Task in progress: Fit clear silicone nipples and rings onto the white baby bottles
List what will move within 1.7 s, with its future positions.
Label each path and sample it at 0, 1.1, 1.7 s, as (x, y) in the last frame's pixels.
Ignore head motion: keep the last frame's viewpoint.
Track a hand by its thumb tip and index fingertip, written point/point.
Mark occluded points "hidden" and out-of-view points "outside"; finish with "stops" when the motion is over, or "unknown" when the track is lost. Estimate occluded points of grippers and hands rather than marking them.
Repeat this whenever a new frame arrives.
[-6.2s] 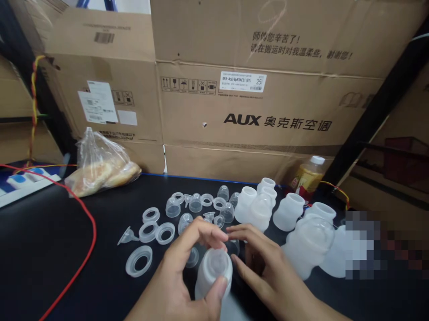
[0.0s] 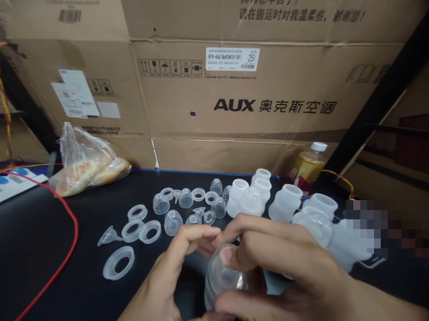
left hand: (223, 311)/(209, 237) (227, 301)/(215, 236) (225, 297)/(219, 232)
right hand: (211, 296)/(233, 285) (213, 285)/(242, 286) (217, 313)/(239, 288)

